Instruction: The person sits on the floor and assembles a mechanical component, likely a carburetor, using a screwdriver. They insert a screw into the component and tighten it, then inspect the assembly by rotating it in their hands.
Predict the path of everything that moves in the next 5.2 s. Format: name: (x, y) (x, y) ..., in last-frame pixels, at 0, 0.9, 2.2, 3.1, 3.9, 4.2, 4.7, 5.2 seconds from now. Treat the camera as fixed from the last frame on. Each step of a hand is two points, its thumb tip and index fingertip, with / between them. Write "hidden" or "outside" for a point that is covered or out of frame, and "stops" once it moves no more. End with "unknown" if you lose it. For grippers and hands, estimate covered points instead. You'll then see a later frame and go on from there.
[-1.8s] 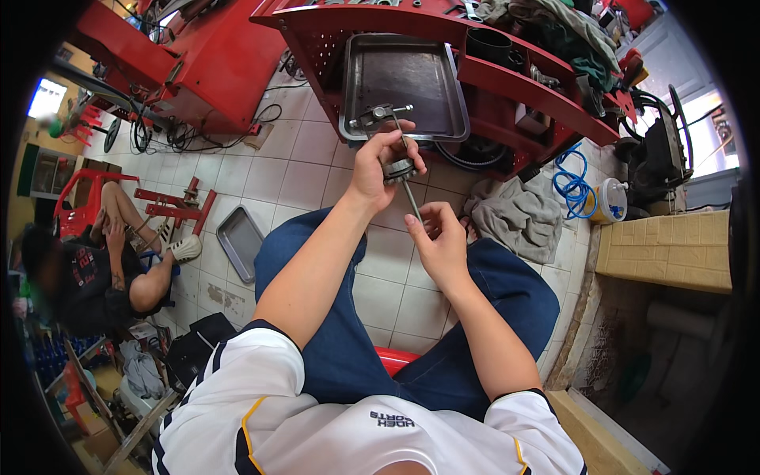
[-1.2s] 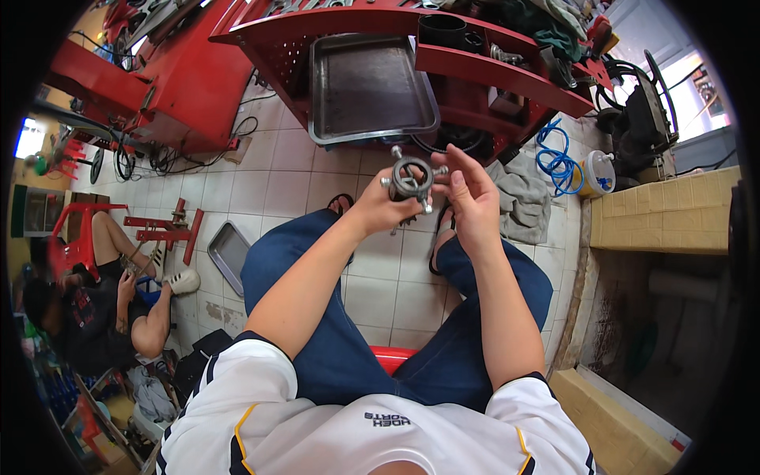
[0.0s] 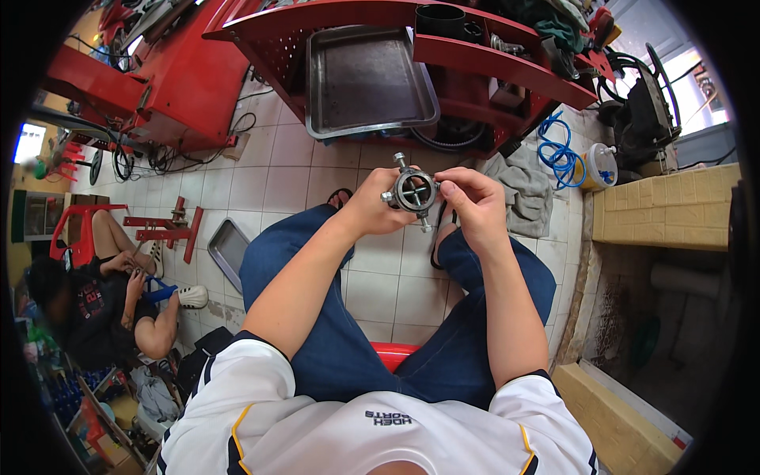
metal puller tool with threaded rod: (413, 191) (410, 189) (403, 189) (404, 189) (381, 163) (357, 153) stops
left hand: (422, 212)/(421, 198) (423, 207)/(420, 194) (432, 207)/(424, 161) (428, 206)/(426, 159) (416, 168)/(393, 125) (345, 119)/(353, 111) (281, 128)/(360, 104) (294, 115)/(373, 105)
right hand: (443, 187)/(436, 177) (455, 178)/(446, 158) (430, 203)/(441, 194) (433, 202)/(434, 201) (434, 187)/(433, 182) (402, 209)/(413, 197) (393, 211)/(402, 204) (392, 213)/(397, 202)

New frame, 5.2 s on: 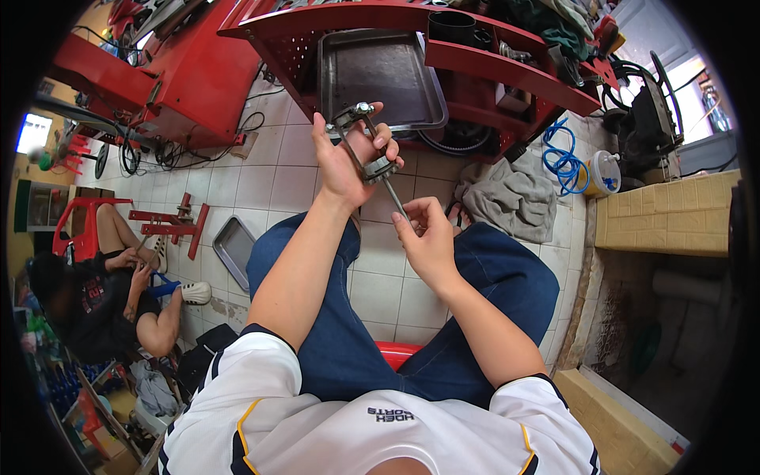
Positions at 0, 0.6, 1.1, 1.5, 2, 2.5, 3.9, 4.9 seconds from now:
metal puller tool with threaded rod: (370, 154) (362, 160) (369, 158) (387, 171) (388, 171) (386, 170) (392, 174) (393, 166)
left hand: (307, 114)/(384, 107) (305, 117)/(380, 106) (305, 123)/(386, 111) (324, 137)/(409, 130) (328, 136)/(413, 129) (327, 134)/(408, 128) (336, 135)/(416, 133) (336, 125)/(413, 124)
right hand: (400, 212)/(405, 202) (402, 213)/(387, 228) (394, 216)/(402, 206) (397, 218)/(412, 190) (400, 218)/(421, 178) (399, 215)/(419, 174) (405, 217)/(423, 168) (407, 209)/(425, 168)

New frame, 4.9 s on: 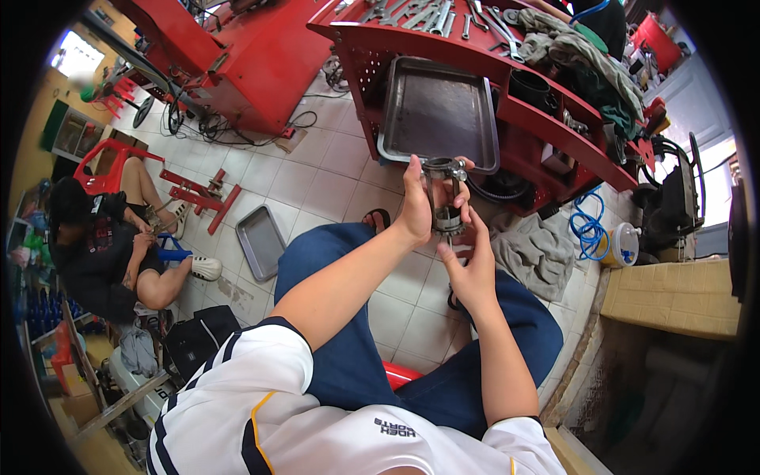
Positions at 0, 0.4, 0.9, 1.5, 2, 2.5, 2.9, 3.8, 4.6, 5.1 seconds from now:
right hand: (447, 243)/(472, 208) (454, 239)/(480, 206) (454, 242)/(479, 210) (456, 242)/(483, 214) (464, 236)/(478, 209) (458, 236)/(481, 212) (453, 240)/(471, 215) (458, 237)/(476, 214) (450, 241)/(470, 214) (449, 241)/(473, 210)

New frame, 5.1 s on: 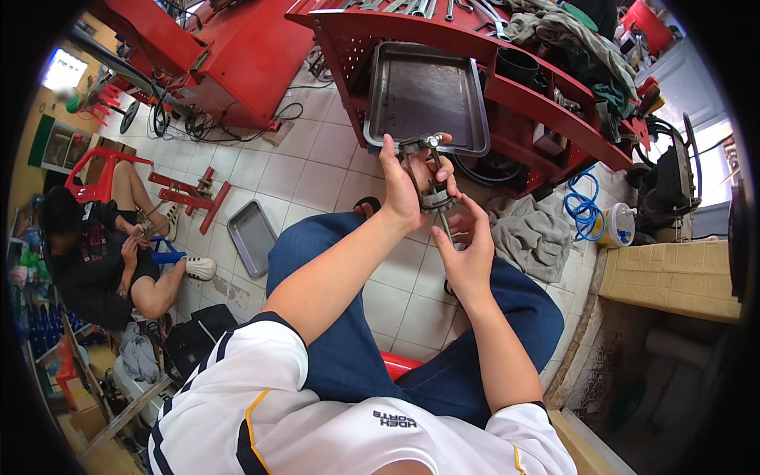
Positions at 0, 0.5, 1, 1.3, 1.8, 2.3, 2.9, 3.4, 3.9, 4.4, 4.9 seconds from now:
metal puller tool with threaded rod: (429, 180) (427, 182) (427, 180) (425, 182) (429, 182) (428, 181) (436, 177) (445, 178) (445, 180) (444, 183) (432, 184)
left hand: (379, 133)/(450, 141) (375, 135)/(446, 141) (377, 135)/(446, 142) (375, 136)/(444, 141) (384, 141)/(443, 149) (386, 139)/(437, 153) (384, 138)/(448, 140) (392, 138)/(454, 140) (396, 135)/(459, 142) (394, 135)/(457, 143) (387, 133)/(452, 145)
right hand: (441, 228)/(465, 194) (442, 226)/(461, 197) (444, 227)/(458, 201) (446, 228)/(461, 196) (455, 218)/(457, 198) (444, 226)/(462, 199) (462, 219)/(473, 201) (456, 223)/(469, 205) (460, 218)/(468, 196) (449, 229)/(468, 200) (442, 232)/(457, 200)

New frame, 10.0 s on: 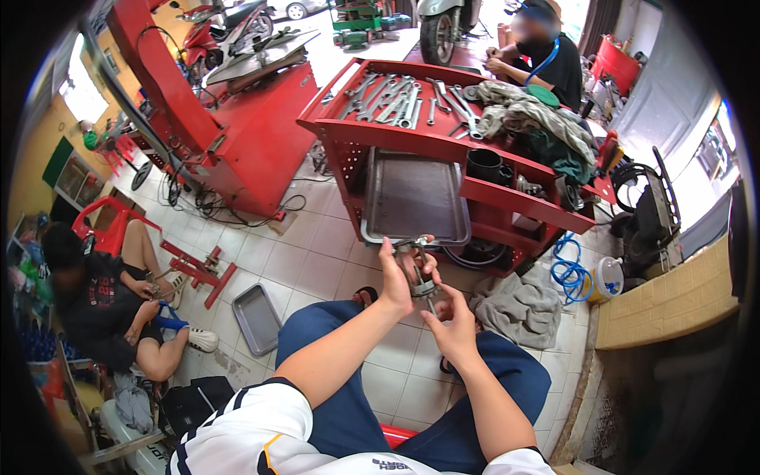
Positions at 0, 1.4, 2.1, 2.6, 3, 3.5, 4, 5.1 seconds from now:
metal puller tool with threaded rod: (417, 272) (413, 270) (414, 273) (406, 266) (403, 267) (403, 267) (399, 260) (392, 256)
left hand: (380, 236)/(433, 240) (374, 232)/(427, 235) (377, 234)/(427, 240) (368, 239)/(412, 242) (365, 242)/(409, 243) (365, 243)/(409, 241) (360, 238)/(404, 234) (347, 230)/(395, 222)
right hand: (423, 312)/(439, 284) (434, 306)/(449, 285) (427, 308)/(445, 285) (429, 310)/(441, 287) (432, 310)/(441, 287) (433, 306)/(440, 291) (433, 311)/(441, 300) (433, 308)/(438, 304)

